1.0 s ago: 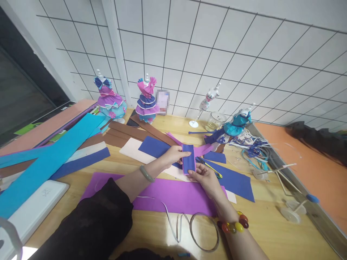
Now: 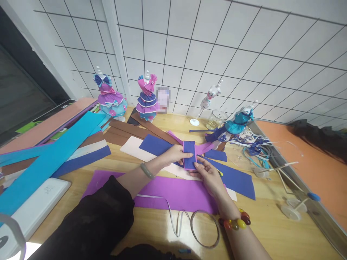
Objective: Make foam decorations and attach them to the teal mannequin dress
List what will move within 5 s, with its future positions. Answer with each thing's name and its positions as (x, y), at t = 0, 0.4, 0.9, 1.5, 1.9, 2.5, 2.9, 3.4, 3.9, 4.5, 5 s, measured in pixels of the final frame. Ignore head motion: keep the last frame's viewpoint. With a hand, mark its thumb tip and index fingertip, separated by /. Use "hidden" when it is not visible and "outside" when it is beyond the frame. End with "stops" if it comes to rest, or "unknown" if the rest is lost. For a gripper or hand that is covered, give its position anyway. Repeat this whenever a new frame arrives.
left hand: (195, 156)/(193, 157) (196, 158)/(194, 158) (195, 157)/(193, 158) (195, 160)/(194, 158) (196, 159)/(195, 158) (195, 153)/(193, 155) (191, 151)/(191, 152) (193, 155)/(192, 156) (193, 162)/(192, 162) (192, 166)/(190, 163) (190, 166)/(193, 163)
right hand: (196, 164)/(195, 157) (192, 168)/(194, 158) (192, 167)/(194, 158) (192, 167)/(193, 159) (191, 168)/(193, 159) (191, 168)/(193, 157) (195, 171)/(195, 154) (190, 172)/(187, 170) (194, 170)/(191, 166) (196, 169)/(194, 166) (196, 169)/(194, 166)

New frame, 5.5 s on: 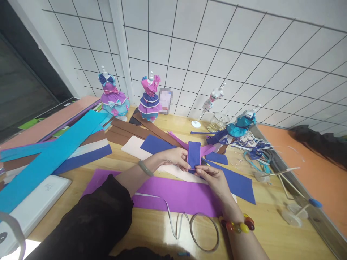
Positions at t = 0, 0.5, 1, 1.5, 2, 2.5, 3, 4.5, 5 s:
small layered blue and purple foam rectangle: (194, 155) (195, 154) (197, 152) (204, 151) (206, 149) (207, 149) (204, 150) (206, 149) (205, 152)
left hand: (191, 170)/(194, 165) (191, 170)/(194, 165) (195, 167)/(194, 164) (199, 156)/(198, 146) (203, 164)/(201, 162) (202, 162)/(199, 162) (202, 161)/(198, 161) (201, 164)/(202, 159) (200, 162)/(203, 161)
right hand: (198, 171)/(195, 168) (198, 170)/(196, 168) (200, 167)/(199, 166) (205, 165)/(205, 163) (207, 164)/(206, 163) (207, 165)/(206, 163) stops

